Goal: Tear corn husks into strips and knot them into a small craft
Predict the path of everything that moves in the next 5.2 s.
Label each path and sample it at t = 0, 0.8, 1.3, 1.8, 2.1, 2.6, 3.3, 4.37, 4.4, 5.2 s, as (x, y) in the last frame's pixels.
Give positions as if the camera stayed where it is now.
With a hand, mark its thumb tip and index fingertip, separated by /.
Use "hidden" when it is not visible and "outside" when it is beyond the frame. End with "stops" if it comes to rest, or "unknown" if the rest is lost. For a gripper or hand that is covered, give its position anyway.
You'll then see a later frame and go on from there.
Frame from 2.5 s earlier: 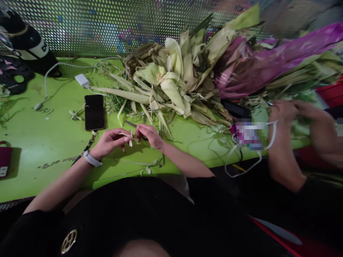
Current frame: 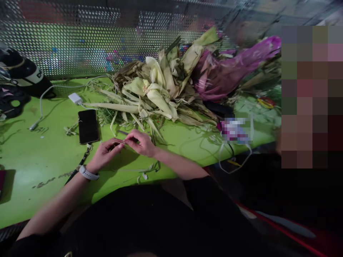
black-handled scissors: (126, 134) (126, 134) (126, 134) (126, 134) (126, 134) (126, 134) (126, 134) (126, 134) (126, 134) (134, 139)
small knotted corn husk piece: (123, 142) (124, 153) stops
long pale corn husk strip: hidden (134, 125) (134, 125) (134, 125) (134, 125) (134, 125) (123, 104) (109, 120) (108, 121) (100, 124)
left hand: (124, 147)/(126, 144) (131, 158)/(129, 142) (128, 149)/(129, 142) (126, 145)/(125, 139) (123, 127)/(122, 121) (121, 110)/(120, 101) (125, 102)/(126, 103) (112, 108)/(110, 107) (111, 108)/(108, 106) (110, 116)/(112, 108)
right hand: (125, 142)/(126, 143) (137, 124)/(137, 126) (147, 113)/(147, 113) (136, 121)/(137, 98) (133, 117)/(123, 105) (130, 119)/(125, 118) (126, 114)/(130, 123) (114, 128)/(120, 127) (113, 129)/(120, 128) (137, 138)/(140, 136)

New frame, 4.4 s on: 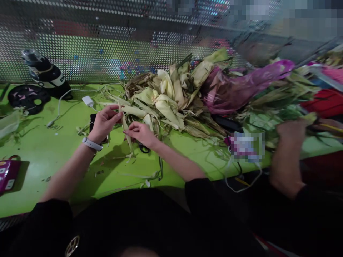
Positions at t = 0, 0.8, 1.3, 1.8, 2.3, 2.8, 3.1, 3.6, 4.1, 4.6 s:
black-handled scissors: (143, 148) (140, 145) (141, 140) (140, 132) (140, 133) (139, 132) (137, 132) (139, 134) (137, 135) (135, 137)
long pale corn husk strip: (125, 126) (117, 128) (115, 125) (109, 127) (121, 124) (119, 123) (112, 126) (110, 129) (121, 138) (123, 128)
left hand: (123, 114)/(121, 111) (121, 121)/(123, 113) (120, 122)/(118, 113) (118, 119)/(110, 114) (127, 126)/(121, 120) (127, 124)/(121, 120) (123, 120)/(120, 114) (121, 119)/(117, 107) (128, 123)/(123, 110) (131, 123)/(128, 126)
right hand: (123, 133)/(129, 132) (143, 144)/(146, 142) (146, 146)/(147, 142) (137, 140)/(140, 135) (135, 139)/(139, 136) (134, 138)/(140, 135) (137, 136)/(141, 134) (143, 136)/(143, 133) (133, 138)/(126, 135) (132, 130)/(131, 129)

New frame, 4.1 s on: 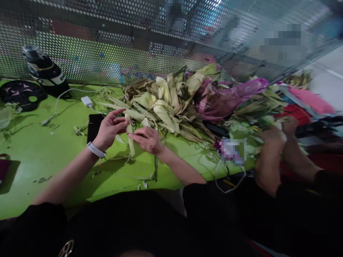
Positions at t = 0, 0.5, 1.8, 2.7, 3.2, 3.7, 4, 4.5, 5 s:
long pale corn husk strip: (130, 134) (132, 128) (126, 143) (131, 127) (130, 133) (120, 144) (132, 131) stops
left hand: (130, 123)/(125, 111) (133, 124)/(129, 127) (136, 130)/(136, 130) (137, 127)/(135, 129) (137, 129)/(134, 134) stops
right hand: (133, 138)/(126, 136) (134, 130)/(132, 130) (136, 127)/(130, 123) (138, 125)/(131, 122) (135, 133)/(129, 126) (130, 140)/(128, 126) (137, 133)/(129, 124) (136, 133)/(129, 122) (138, 137)/(130, 124)

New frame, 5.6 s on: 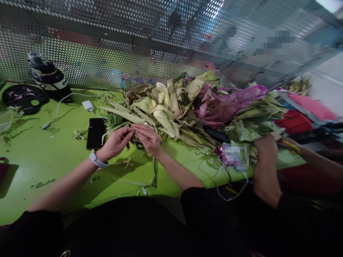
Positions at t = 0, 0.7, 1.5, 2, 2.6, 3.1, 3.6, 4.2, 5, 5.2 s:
left hand: (135, 134)/(136, 136) (136, 136)/(134, 141) (135, 135)/(134, 139) (134, 133)/(133, 136) (136, 135)/(134, 139) (135, 136)/(132, 142) (134, 136)/(132, 141) (134, 137)/(132, 142) (134, 134)/(133, 135) (135, 133)/(133, 136)
right hand: (137, 134)/(131, 129) (138, 138)/(131, 134) (137, 140)/(130, 130) (139, 138)/(130, 129) (136, 137)/(130, 131) (136, 139)/(129, 133) (136, 138)/(129, 133) (135, 141)/(127, 134) (136, 139)/(129, 127) (137, 138)/(129, 128)

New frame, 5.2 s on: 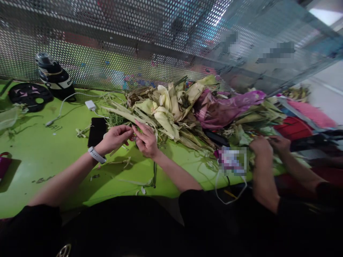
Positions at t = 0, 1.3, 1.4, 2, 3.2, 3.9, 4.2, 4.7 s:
right hand: (138, 138)/(130, 128) (141, 133)/(134, 126) (143, 130)/(136, 126) (135, 132)/(135, 131) (140, 129)/(137, 132) (137, 132)/(139, 135) (140, 130)/(134, 127) (135, 136)/(129, 129)

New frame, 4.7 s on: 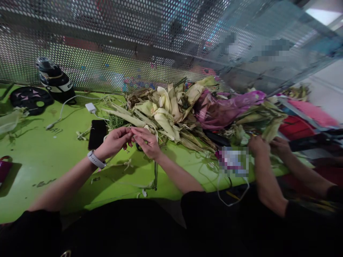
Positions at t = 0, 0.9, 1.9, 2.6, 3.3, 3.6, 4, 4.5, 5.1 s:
right hand: (136, 138)/(129, 131) (146, 130)/(128, 132) (136, 137)/(131, 131) (133, 142)/(127, 133) (141, 134)/(130, 131) (138, 134)/(132, 131) (137, 137)/(132, 134) (136, 137)/(130, 133) (135, 140)/(130, 135)

